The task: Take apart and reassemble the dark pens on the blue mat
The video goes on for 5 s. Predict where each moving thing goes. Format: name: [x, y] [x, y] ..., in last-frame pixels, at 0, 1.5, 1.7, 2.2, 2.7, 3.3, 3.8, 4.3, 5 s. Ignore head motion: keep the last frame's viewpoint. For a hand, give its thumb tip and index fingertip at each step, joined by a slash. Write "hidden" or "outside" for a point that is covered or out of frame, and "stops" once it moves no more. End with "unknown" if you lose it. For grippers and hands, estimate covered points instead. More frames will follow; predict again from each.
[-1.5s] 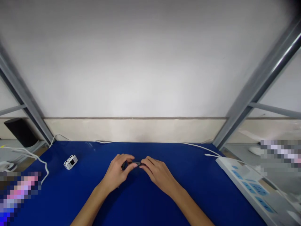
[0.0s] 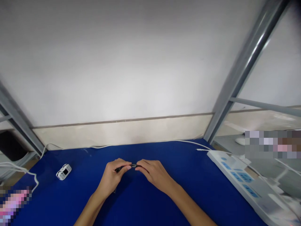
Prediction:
dark pen: [132, 166] [165, 158] [162, 147] [168, 161] [159, 148] [121, 178] [124, 168] stops
dark pen: hidden [105, 179] [105, 179] [105, 179] [105, 179] [105, 179] [105, 179] [107, 175] [108, 171]
left hand: [130, 166]/[132, 165] [109, 150]/[111, 149] [106, 149]/[107, 147] [109, 151]/[110, 149] [108, 152]/[110, 151] [118, 202]/[117, 174] [126, 186]/[132, 167] [112, 164]/[115, 153] [113, 164]/[109, 166]
right hand: [137, 167]/[136, 168] [170, 141]/[170, 148] [169, 141]/[165, 144] [173, 143]/[173, 152] [168, 140]/[160, 145] [125, 191]/[121, 169] [147, 156]/[144, 152] [155, 150]/[155, 146] unknown

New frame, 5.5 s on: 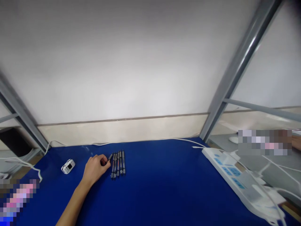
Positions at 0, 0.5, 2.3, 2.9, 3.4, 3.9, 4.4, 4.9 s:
dark pen: [108, 160] [103, 150] [164, 151] [152, 162] [149, 157] [146, 157] stops
left hand: [109, 160]/[107, 162] [105, 152]/[106, 153] [140, 185]/[145, 183] [139, 155]/[139, 152] [138, 155]/[137, 151] [134, 152]/[135, 163] [139, 156]/[137, 159] [135, 154]/[135, 162]

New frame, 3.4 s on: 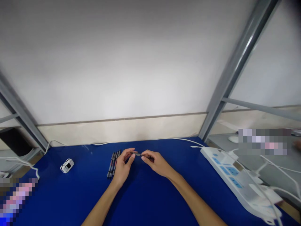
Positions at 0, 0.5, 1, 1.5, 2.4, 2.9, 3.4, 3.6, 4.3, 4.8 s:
dark pen: [143, 156] [140, 156] [141, 155] [139, 157] [144, 150] [143, 150] [138, 152] [138, 152] [136, 154] [138, 159]
left hand: [135, 154]/[135, 150] [131, 151]/[133, 163] [136, 155]/[134, 158] [133, 153]/[132, 161] [118, 147]/[120, 156] [117, 146]/[119, 156] [122, 149]/[123, 157] [123, 149]/[124, 157] [125, 150]/[125, 158] [136, 160]/[138, 158]
right hand: [143, 156]/[143, 158] [144, 155]/[142, 156] [145, 155]/[142, 156] [143, 158]/[142, 157] [147, 152]/[145, 152] [146, 153]/[144, 153] [145, 155]/[142, 154] [145, 155]/[142, 153] [144, 156]/[141, 156] [141, 160]/[139, 159]

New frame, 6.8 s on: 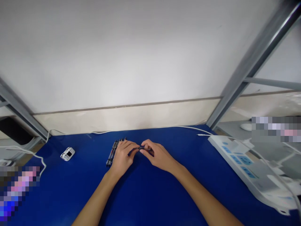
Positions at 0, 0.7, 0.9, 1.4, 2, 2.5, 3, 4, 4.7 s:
dark pen: [142, 149] [144, 143] [147, 142] [167, 143] [169, 144] [169, 143] [161, 134] [145, 151] [145, 154]
dark pen with red refill: hidden hidden hidden hidden hidden hidden hidden [116, 149] [112, 138]
left hand: [138, 148]/[141, 147] [138, 147]/[140, 145] [141, 150]/[142, 146] [129, 141]/[131, 139] [129, 140]/[129, 137] [128, 140]/[129, 138] [116, 140]/[113, 137] [116, 143]/[116, 143] [108, 131]/[109, 127]
right hand: [144, 149]/[143, 149] [148, 140]/[147, 142] [149, 137]/[149, 140] [173, 127]/[171, 134] [177, 127]/[174, 135] [175, 126]/[173, 135] [165, 128]/[156, 131] [141, 158]/[142, 149] [147, 145]/[146, 144]

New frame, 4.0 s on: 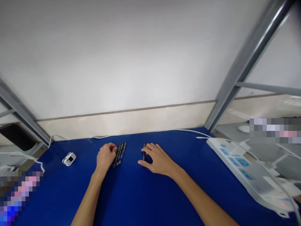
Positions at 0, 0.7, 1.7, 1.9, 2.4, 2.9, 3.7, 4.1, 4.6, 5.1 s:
dark pen with red refill: [116, 153] [112, 142] [139, 151] [143, 152] [141, 151] [140, 150] [138, 144] [139, 146] [142, 148] [142, 149]
left hand: [116, 148]/[116, 148] [108, 136]/[109, 132] [137, 148]/[134, 145] [137, 148]/[137, 144] [135, 146]/[135, 149] [134, 145]/[134, 149] [118, 138]/[122, 139] [125, 140]/[127, 141] [131, 144]/[134, 144] [138, 149]/[138, 144]
right hand: [140, 161]/[141, 153] [145, 148]/[144, 148] [142, 153]/[140, 153] [143, 152]/[143, 153] [144, 152]/[143, 154] [144, 151]/[143, 152] [146, 147]/[143, 145] [146, 148]/[143, 146] [145, 150]/[146, 149] [144, 151]/[142, 150]

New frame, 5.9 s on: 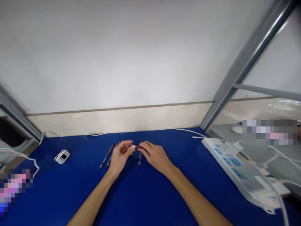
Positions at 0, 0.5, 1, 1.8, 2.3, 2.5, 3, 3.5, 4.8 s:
dark pen with red refill: [141, 148] [140, 149] [140, 148] [144, 143] [164, 143] [166, 145] [168, 145] [163, 140] [145, 154]
dark pen: hidden hidden hidden hidden hidden hidden [114, 151] [114, 150] [131, 147]
left hand: [135, 148]/[133, 141] [134, 147]/[133, 143] [134, 147]/[133, 142] [136, 149]/[136, 147] [118, 141]/[117, 137] [114, 144]/[112, 139] [114, 145]/[114, 144] [112, 147]/[114, 146] [119, 138]/[121, 139]
right hand: [141, 149]/[140, 148] [141, 149]/[139, 148] [140, 150]/[139, 148] [151, 136]/[147, 138] [170, 127]/[167, 133] [174, 131]/[172, 136] [175, 131]/[174, 136] [170, 129]/[165, 133] [145, 144]/[140, 143]

